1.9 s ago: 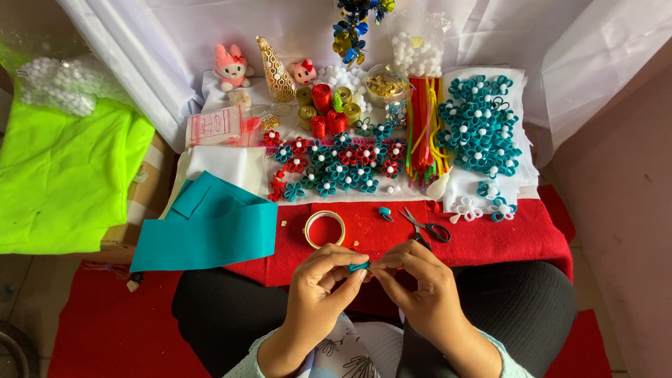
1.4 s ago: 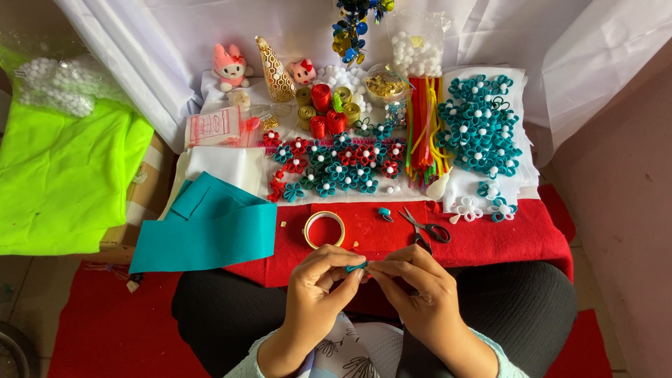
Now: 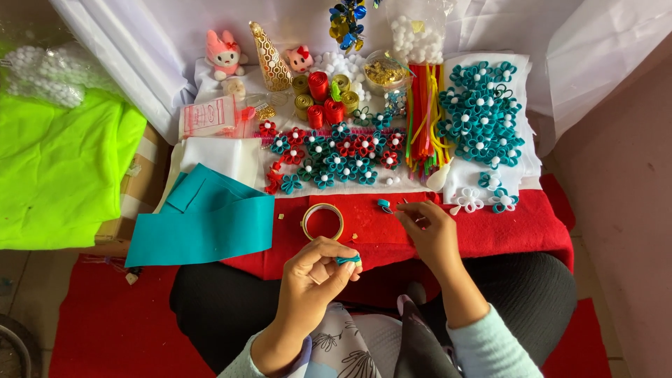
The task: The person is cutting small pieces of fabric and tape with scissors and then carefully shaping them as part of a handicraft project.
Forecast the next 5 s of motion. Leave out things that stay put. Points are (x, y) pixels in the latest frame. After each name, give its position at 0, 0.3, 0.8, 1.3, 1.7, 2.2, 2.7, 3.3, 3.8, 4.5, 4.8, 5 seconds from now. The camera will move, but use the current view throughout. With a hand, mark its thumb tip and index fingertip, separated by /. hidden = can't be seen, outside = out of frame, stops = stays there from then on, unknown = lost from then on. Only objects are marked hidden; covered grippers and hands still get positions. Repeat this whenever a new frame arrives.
teal fabric petal cluster: (348, 259) (346, 258) (345, 258) (348, 267) (356, 268) (362, 269) (363, 268) (365, 271) (370, 239) (375, 229) stops
teal fabric loop: (386, 210) (387, 211) (388, 220) (378, 281) (369, 292) (370, 287) (365, 278) hidden hidden hidden hidden hidden
yellow tape roll: (322, 223) (322, 223) (322, 223) (322, 223) (322, 223) (322, 223) (322, 223) (322, 223) (322, 223) (348, 242) (357, 269) (360, 278)
left hand: (355, 270)/(355, 258) (351, 270)/(351, 258) (352, 270)/(349, 255) (358, 274)/(353, 261) (360, 279)/(359, 262) (361, 283)/(362, 262) (366, 283)/(368, 259) (360, 281)/(358, 271) (353, 263)/(347, 232) (352, 273)/(347, 211) (361, 308)/(358, 235) (364, 313)/(360, 235)
right hand: (399, 218)/(398, 207) (391, 220)/(394, 210) (395, 233)/(396, 226) (387, 281)/(384, 275) (376, 291)/(383, 288) (375, 280)/(382, 276) (373, 276)/(381, 274) (369, 282)/(371, 271) (377, 251)/(376, 241) (380, 241)/(379, 230) (377, 252)/(378, 250) (375, 259)/(377, 252)

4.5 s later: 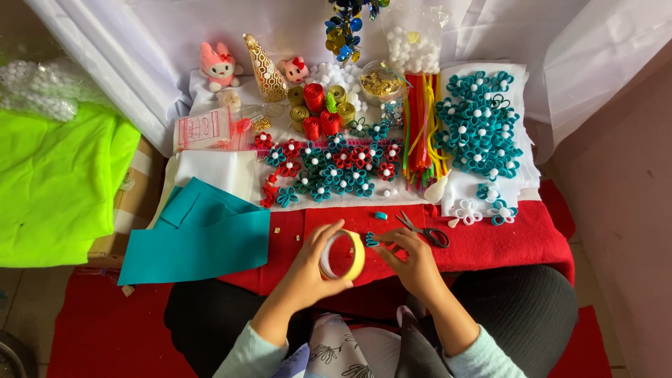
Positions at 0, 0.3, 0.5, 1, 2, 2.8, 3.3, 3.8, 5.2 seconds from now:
yellow tape roll: (342, 255) (350, 285) (353, 294) (359, 309) (356, 327) (317, 334) (335, 349) stops
black-handled scissors: (418, 231) (418, 231) (418, 231) (418, 231) (418, 231) (427, 241) (410, 319) (405, 319) (401, 315)
left hand: (349, 284)/(342, 222) (357, 322)/(353, 248) (359, 327)/(354, 249) (365, 342)/(352, 257) (366, 362)/(367, 277) (324, 369)/(337, 270) outside/(351, 271) outside/(351, 267) outside/(352, 265)
right hand: (376, 251)/(375, 240) (372, 265)/(373, 262) (370, 272)/(372, 265) (379, 270)/(380, 264) (376, 279)/(374, 271) (430, 257)/(438, 250) (415, 368)/(432, 336) (409, 361)/(425, 334) (406, 354)/(423, 331)

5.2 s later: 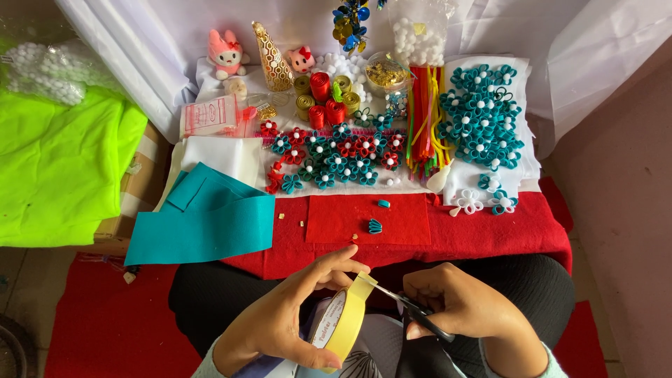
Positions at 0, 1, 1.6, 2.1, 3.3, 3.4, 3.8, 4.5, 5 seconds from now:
yellow tape roll: (337, 325) (338, 326) (335, 317) (334, 219) (326, 220) stops
black-handled scissors: (403, 302) (404, 301) (400, 283) (414, 254) (385, 277) (385, 278) (383, 274) (400, 230) (415, 226)
small yellow tape piece: hidden hidden (363, 239) hidden (372, 236) (372, 237) (371, 234) (353, 227) (355, 230)
small yellow tape piece: hidden hidden hidden hidden hidden hidden hidden (382, 207) (394, 214)
left hand: (334, 370)/(357, 250) (333, 372)/(358, 250) (337, 360)/(360, 241) (345, 239)/(351, 179) (336, 293)/(333, 218) (337, 293)/(334, 218) (339, 293)/(336, 218) (331, 277)/(322, 210) (331, 280)/(326, 214)
right hand: (407, 340)/(424, 319) (406, 335)/(428, 315) (404, 305)/(421, 296) (407, 280)/(416, 255) (374, 301)/(376, 297) (376, 301)/(377, 299) (375, 298)/(379, 300) (402, 250)/(413, 225) (426, 245)/(427, 221)

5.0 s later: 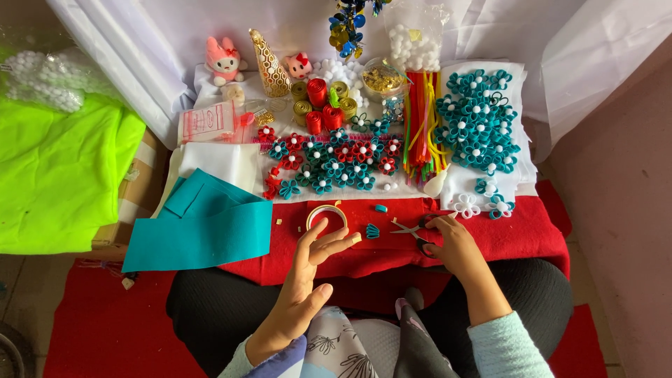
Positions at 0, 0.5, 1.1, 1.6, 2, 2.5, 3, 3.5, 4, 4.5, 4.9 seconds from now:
small yellow tape piece: (357, 236) (366, 241) (353, 256) (348, 265) (352, 274) (355, 278) (360, 279) (360, 284) (361, 284) (360, 283) (359, 276)
left hand: (333, 286)/(327, 220) (358, 305)/(348, 240) (352, 270)/(328, 251) (344, 271)/(321, 258) (347, 274)/(326, 269) (349, 280)/(333, 273) (348, 284)/(337, 268) (353, 291)/(358, 289) (355, 295)/(357, 293) (356, 291)/(354, 287) (357, 282)/(355, 278)
right hand: (428, 250)/(428, 227) (381, 269)/(372, 239) (369, 302)/(356, 265) (360, 309)/(351, 272) (362, 288)/(352, 276) (359, 285)/(357, 282) (365, 287)/(364, 285) (372, 291)/(369, 287) (373, 291)/(375, 289) (373, 294)/(372, 287) (371, 288)/(362, 276)

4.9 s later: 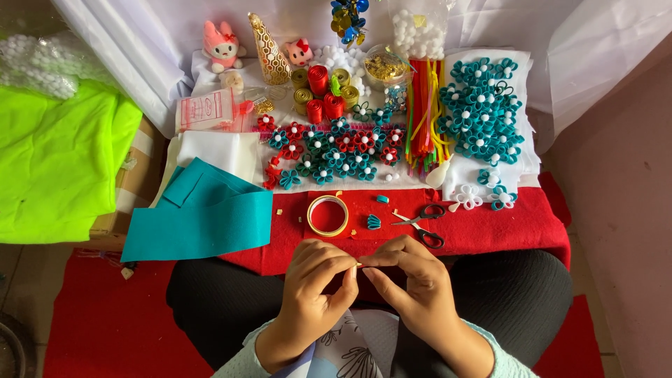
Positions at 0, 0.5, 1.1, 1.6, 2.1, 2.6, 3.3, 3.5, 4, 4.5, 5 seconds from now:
teal fabric petal cluster: (373, 222) (373, 222) (380, 224) (377, 224) (355, 252) (355, 256) (353, 257) (354, 257) (352, 258) (352, 259) (344, 249)
small yellow tape piece: (359, 265) (364, 262) (432, 250) (421, 253) (368, 256) (367, 260) (365, 262) (364, 262) (362, 258) (360, 262) (352, 253)
left hand: (357, 270)/(356, 266) (363, 267)/(362, 260) (378, 229)/(385, 214) (379, 231)/(384, 220) (359, 265)/(360, 249) (360, 267)/(361, 251) (359, 270)/(360, 254) (360, 271)/(360, 253) (358, 270)/(358, 253) (358, 270)/(357, 256) (347, 258)/(346, 246)
right hand: (371, 276)/(363, 264) (374, 269)/(371, 264) (439, 257)/(440, 254) (430, 260)/(428, 259) (379, 265)/(378, 258) (377, 270)/(375, 261) (375, 269)/(373, 259) (373, 269)/(373, 260) (373, 264)/(370, 256) (371, 268)/(369, 263) (398, 215)/(396, 208)

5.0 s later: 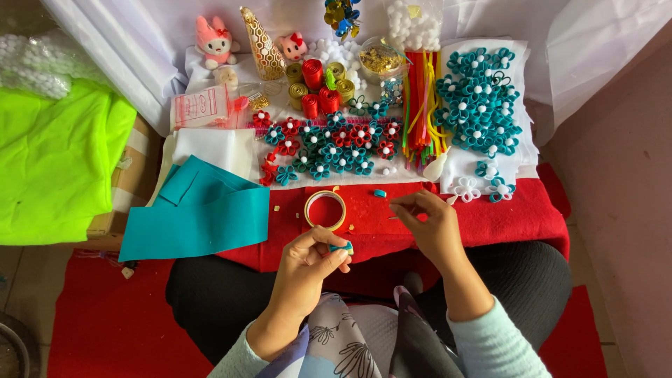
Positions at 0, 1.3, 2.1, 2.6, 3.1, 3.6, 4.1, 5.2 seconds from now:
teal fabric petal cluster: (341, 248) (334, 246) (348, 258) (356, 265) (357, 269) (362, 277) stops
teal fabric loop: (379, 193) (379, 202) (356, 277) (358, 277) (357, 277) hidden hidden hidden
left hand: (345, 257)/(343, 245) (343, 256)/(339, 243) (350, 274)/(348, 252) (353, 277)/(353, 255) (365, 293)/(359, 263) (358, 287)/(354, 274) (358, 298)/(359, 286) (371, 299)/(362, 263)
right hand: (396, 212)/(394, 205) (387, 211)/(387, 202) (373, 280)/(378, 271) (372, 277)/(393, 270) (373, 275)/(390, 270) (367, 291)/(368, 265) (370, 298)/(371, 277) (369, 291)/(371, 271)

